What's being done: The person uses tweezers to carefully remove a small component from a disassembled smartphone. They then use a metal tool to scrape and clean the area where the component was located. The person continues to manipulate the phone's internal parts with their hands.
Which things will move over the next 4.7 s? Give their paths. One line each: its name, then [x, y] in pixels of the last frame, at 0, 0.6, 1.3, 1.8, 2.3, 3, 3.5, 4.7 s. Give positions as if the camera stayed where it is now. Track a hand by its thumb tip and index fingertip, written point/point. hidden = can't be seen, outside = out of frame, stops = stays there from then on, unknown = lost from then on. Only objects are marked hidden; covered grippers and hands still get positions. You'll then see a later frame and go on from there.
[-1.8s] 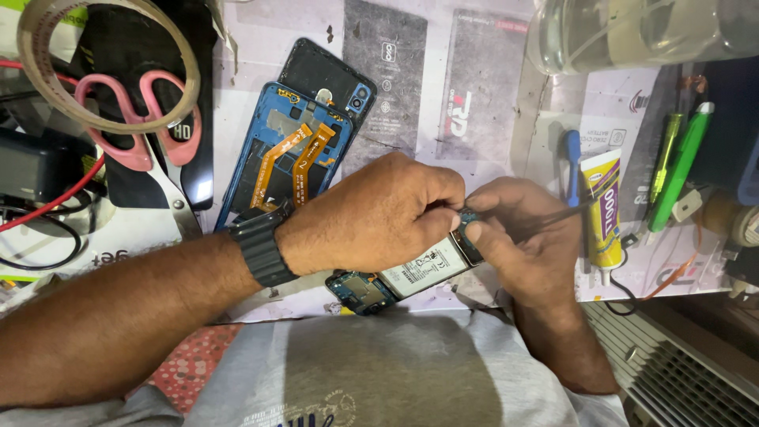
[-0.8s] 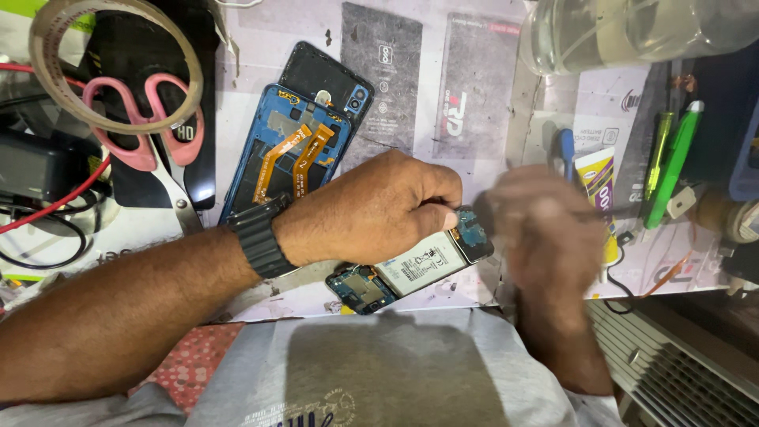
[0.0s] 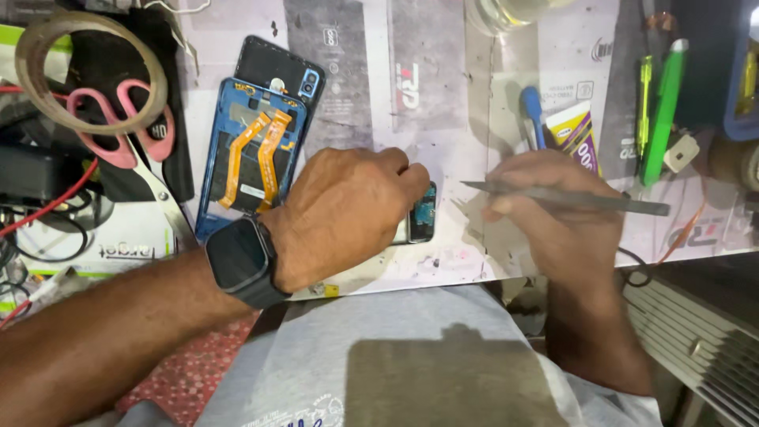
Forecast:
opened smartphone with white battery: [406, 223] [407, 216] [411, 204] [409, 206] [403, 201] [406, 207] stops
dark metal tweezers: [565, 197] [573, 195] [549, 173] [529, 158] [527, 152] [529, 148] [531, 149] [536, 217]
left hand: [388, 203]/[398, 193] [391, 244]/[411, 179] [386, 247]/[401, 170] [387, 244]/[402, 174] [382, 193]/[399, 167] [419, 165]/[432, 160] [414, 160]/[434, 165] [414, 165]/[428, 174]
right hand: [502, 201]/[509, 187] [520, 200]/[526, 180] [481, 181]/[498, 152] [481, 165]/[491, 153] [473, 171]/[481, 166] [475, 164]/[485, 157] [474, 166]/[483, 159] [480, 218]/[492, 200]

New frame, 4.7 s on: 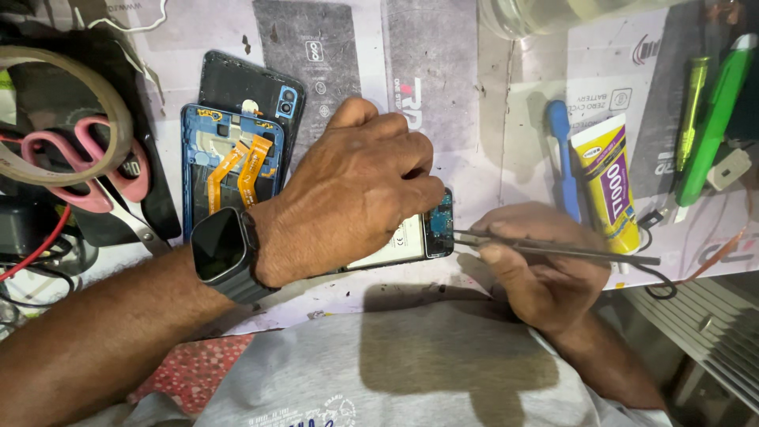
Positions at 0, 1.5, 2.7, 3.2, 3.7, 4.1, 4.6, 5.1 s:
dark metal tweezers: [551, 248] [456, 277] [459, 282] [457, 280] [453, 280] [452, 278] [457, 282] [458, 285]
left hand: [415, 190]/[430, 200] [406, 196]/[418, 201] [410, 192]/[427, 196] [412, 197]/[423, 200] [408, 192]/[421, 195] [411, 200]/[418, 198] [422, 204]/[417, 201] [420, 199]/[420, 201]
right hand: [489, 244]/[502, 226] [433, 278]/[442, 229] [422, 267]/[443, 214] [415, 272]/[438, 208] [412, 274]/[435, 204] [412, 277]/[433, 203] [417, 272]/[444, 210] [420, 272]/[448, 221]

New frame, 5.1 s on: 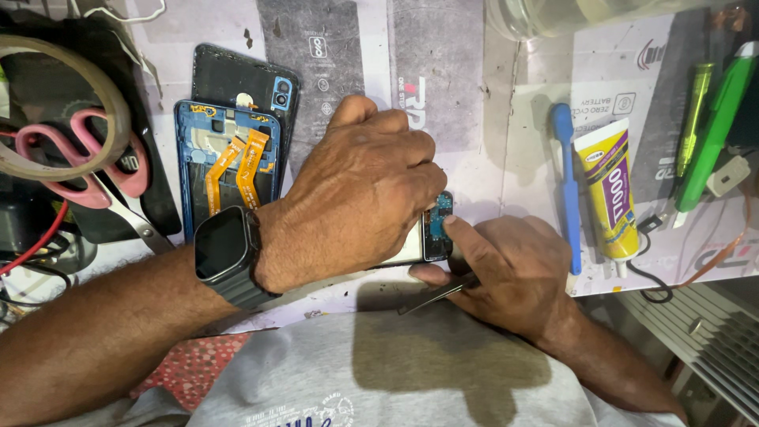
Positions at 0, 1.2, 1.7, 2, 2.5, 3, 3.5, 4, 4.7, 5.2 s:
left hand: [420, 197]/[420, 199] [411, 195]/[421, 199] [415, 196]/[422, 197] [411, 200]/[418, 201] [408, 197]/[417, 200] [413, 192]/[420, 201] [412, 190]/[419, 199] [403, 192]/[420, 201] [416, 193]/[428, 202] [415, 193]/[427, 203]
right hand: [420, 271]/[448, 219] [412, 277]/[436, 206] [410, 275]/[433, 204] [411, 273]/[432, 208] [414, 273]/[434, 213] stops

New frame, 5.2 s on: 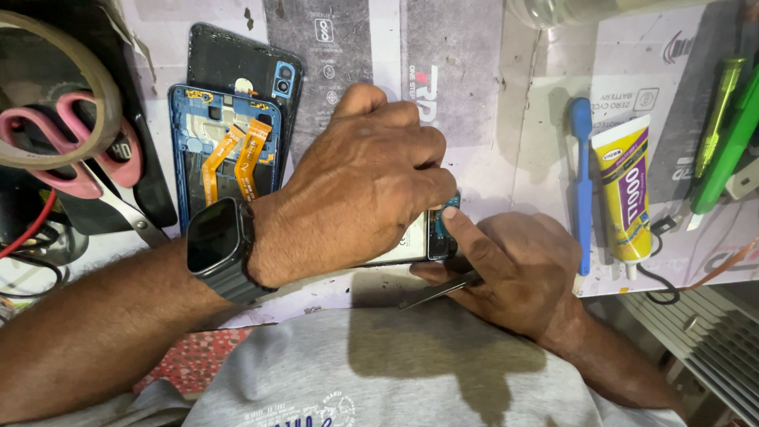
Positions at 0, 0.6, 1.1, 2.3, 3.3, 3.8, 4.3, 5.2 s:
left hand: [425, 187]/[438, 197] [424, 185]/[436, 195] [423, 187]/[432, 196] stops

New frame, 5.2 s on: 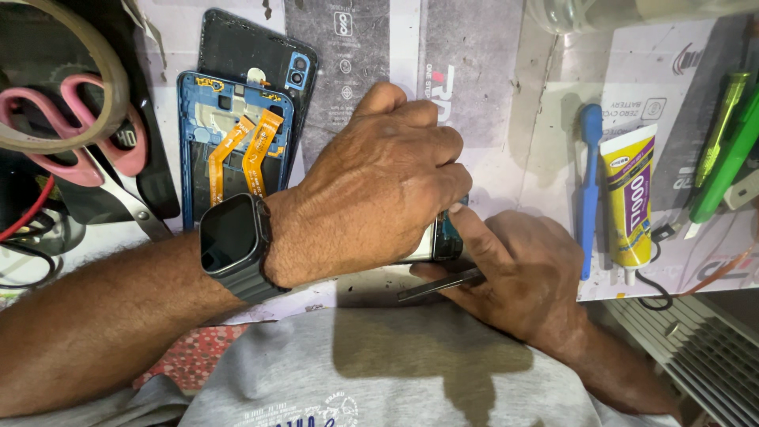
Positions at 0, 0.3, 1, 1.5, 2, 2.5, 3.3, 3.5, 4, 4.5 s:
left hand: [439, 196]/[440, 198] [436, 191]/[432, 198] [452, 210]/[438, 196] [441, 204]/[440, 191] [434, 182]/[445, 190] [433, 202]/[435, 207] [439, 197]/[445, 204] [438, 196]/[442, 203] [442, 201]/[438, 204] [441, 204]/[432, 205]
right hand: [421, 272]/[456, 207] [424, 267]/[456, 206] [425, 266]/[469, 219] [427, 268]/[469, 221] [430, 273]/[471, 223] [430, 265]/[468, 220] [425, 268]/[457, 207] [427, 268]/[457, 208] [425, 269]/[455, 205] [425, 264]/[453, 202]

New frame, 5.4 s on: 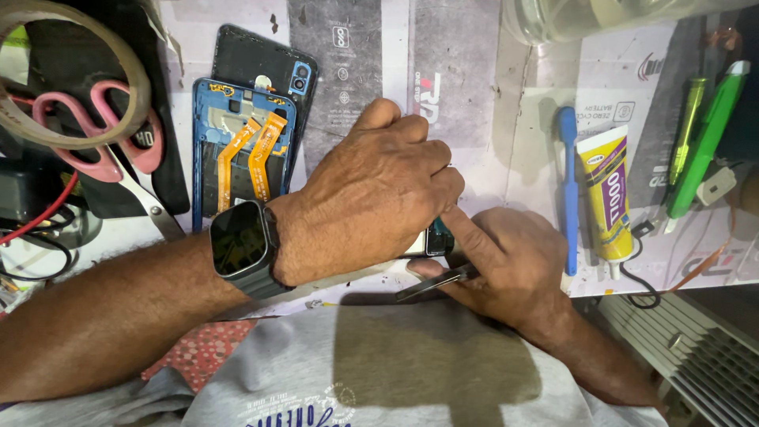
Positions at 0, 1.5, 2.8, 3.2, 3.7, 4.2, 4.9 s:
left hand: [438, 221]/[420, 202] [424, 194]/[423, 195] [424, 197]/[423, 201] [426, 199]/[425, 200] [430, 201]/[424, 199] [430, 197]/[424, 201] [427, 194]/[429, 200]
right hand: [417, 264]/[443, 203] [417, 268]/[440, 209] [415, 268]/[446, 209] [413, 268]/[443, 204] [417, 264]/[450, 213] stops

